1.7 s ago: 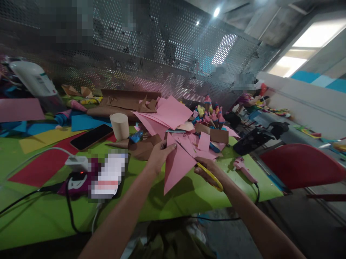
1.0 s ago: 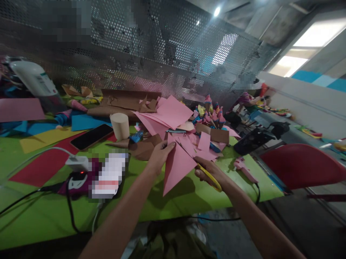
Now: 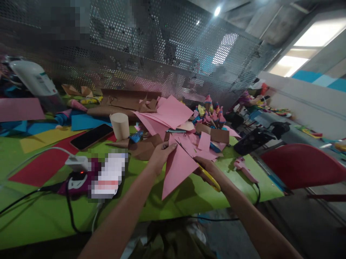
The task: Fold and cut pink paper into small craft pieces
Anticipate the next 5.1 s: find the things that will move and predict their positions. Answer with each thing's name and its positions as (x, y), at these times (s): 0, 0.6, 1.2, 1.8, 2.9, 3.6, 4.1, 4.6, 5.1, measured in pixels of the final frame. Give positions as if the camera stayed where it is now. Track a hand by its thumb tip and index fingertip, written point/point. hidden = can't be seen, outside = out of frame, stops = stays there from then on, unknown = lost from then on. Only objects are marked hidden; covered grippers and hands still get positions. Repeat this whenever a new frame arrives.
pink paper sheet: (178, 168) (179, 170) (179, 169) (180, 172) (181, 173) (171, 158) (170, 156) (184, 142) (180, 139)
scissors with yellow and red handles: (200, 168) (200, 167) (200, 166) (198, 164) (199, 166) (193, 147) hidden hidden hidden
left hand: (180, 144)/(179, 146) (182, 146)/(181, 149) (179, 142)/(177, 146) (183, 146)/(182, 151) (184, 146)/(182, 151) (171, 141)/(167, 141) (168, 140)/(165, 139) (186, 161)/(175, 135) (177, 146)/(173, 142)
right hand: (187, 170)/(191, 169) (192, 173)/(190, 167) (192, 170)/(193, 169) (190, 168)/(190, 167) (189, 167)/(187, 165) (197, 150)/(193, 144) (182, 144)/(180, 151) (190, 141)/(195, 147) (192, 140)/(195, 147)

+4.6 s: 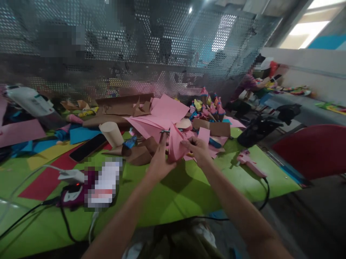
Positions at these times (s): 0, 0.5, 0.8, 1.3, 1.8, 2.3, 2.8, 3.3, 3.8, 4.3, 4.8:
pink paper sheet: (176, 143) (171, 140) (169, 143) (177, 180) (181, 189) (183, 194) (179, 183) stops
left hand: (179, 163)/(167, 137) (169, 149)/(166, 144) (167, 149)/(162, 145) (172, 183)/(165, 169) (164, 202)/(175, 188) (170, 228)/(176, 202) (164, 186)/(162, 186) (165, 185)/(162, 177) (164, 185)/(163, 183) (164, 185)/(163, 182) (159, 195)/(175, 185)
right hand: (181, 141)/(190, 146) (182, 141)/(189, 146) (181, 144)/(190, 147) (194, 177)/(202, 179) (199, 189)/(193, 177) (203, 214)/(190, 194) (192, 178)/(193, 180) (194, 181)/(186, 182) (195, 183)/(187, 182) stops

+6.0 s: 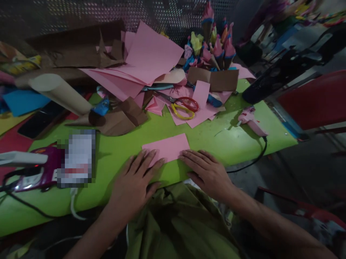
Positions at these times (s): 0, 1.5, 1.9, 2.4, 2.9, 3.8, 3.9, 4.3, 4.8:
pink paper sheet: (167, 150) (158, 153) (158, 152) (168, 158) (159, 161) (156, 158) (156, 157) (162, 156) (170, 159)
left hand: (158, 180)/(164, 159) (144, 173)/(136, 146) (146, 171)/(140, 143) (138, 172)/(142, 142) (155, 173)/(157, 149) (147, 166)/(151, 151) (146, 165)/(150, 153) (137, 171)/(146, 157) (154, 187)/(165, 166)
right hand: (190, 171)/(179, 157) (167, 154)/(154, 143) (167, 155)/(154, 140) (173, 151)/(164, 160) (166, 150)/(158, 150) (164, 146)/(151, 142) (164, 147)/(152, 142) (184, 152)/(170, 157) (189, 156)/(178, 157)

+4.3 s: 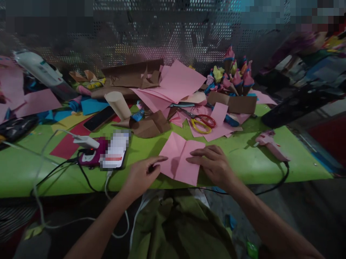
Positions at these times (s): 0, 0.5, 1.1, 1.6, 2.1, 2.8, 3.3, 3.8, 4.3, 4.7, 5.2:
pink paper sheet: (180, 158) (187, 163) (182, 153) stops
left hand: (159, 167)/(167, 157) (169, 185)/(181, 169) (165, 159)/(163, 164) (165, 156)/(164, 159) (164, 155)/(164, 159) (164, 156)/(163, 159) (165, 155)/(163, 153) (176, 170)/(185, 156) (182, 180)/(186, 161) (181, 180)/(185, 160) (170, 182)/(175, 164)
right hand: (200, 158)/(187, 161) (204, 164)/(194, 163) (198, 154)/(203, 160) (198, 155)/(192, 153) (198, 155)/(192, 154) (198, 153)/(192, 152) (198, 154)/(193, 148) (197, 154)/(191, 148) (197, 160)/(189, 151) (195, 178)/(186, 162) (200, 179)/(192, 162)

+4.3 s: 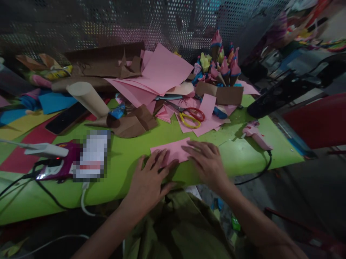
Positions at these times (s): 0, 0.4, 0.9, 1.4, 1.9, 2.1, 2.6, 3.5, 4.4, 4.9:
pink paper sheet: (172, 153) (173, 153) (173, 153) (173, 153) (164, 154) (163, 155) (164, 155) (164, 153) (170, 166) (172, 170)
left hand: (173, 181)/(176, 160) (172, 181)/(175, 160) (160, 185)/(165, 165) (156, 185)/(163, 166) (147, 189)/(153, 168) (148, 189)/(154, 169) (141, 192)/(143, 173) (151, 172)/(151, 151) (141, 179)/(155, 170) (143, 182)/(157, 173)
right hand: (188, 158)/(178, 149) (186, 177)/(176, 161) (191, 177)/(182, 161) (194, 177)/(188, 158) (196, 171)/(190, 156) (183, 160)/(174, 148) (174, 159)/(166, 145) (172, 151)/(172, 154) (189, 169)/(180, 155) (197, 182)/(185, 165)

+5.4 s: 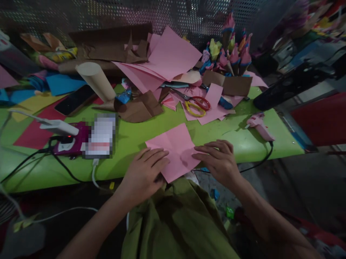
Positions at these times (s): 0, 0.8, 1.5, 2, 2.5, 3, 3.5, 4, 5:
pink paper sheet: (174, 152) (176, 141) (174, 141) (174, 140) (175, 139) (174, 141) (174, 142) (180, 146) (168, 131)
left hand: (162, 173)/(170, 164) (160, 152)/(161, 152) (158, 145)/(162, 137) (168, 153)/(180, 142) (181, 167)/(182, 144) (159, 171)/(162, 148) (150, 170)/(152, 151) (160, 160)/(162, 145) (166, 129)/(165, 128)
right hand: (202, 157)/(190, 157) (197, 148)/(195, 152) (194, 145)/(186, 140) (193, 145)/(186, 139) (190, 159)/(180, 148) (193, 163)/(184, 150) (191, 162)/(183, 150) (190, 165)/(186, 157) (185, 139)/(181, 131)

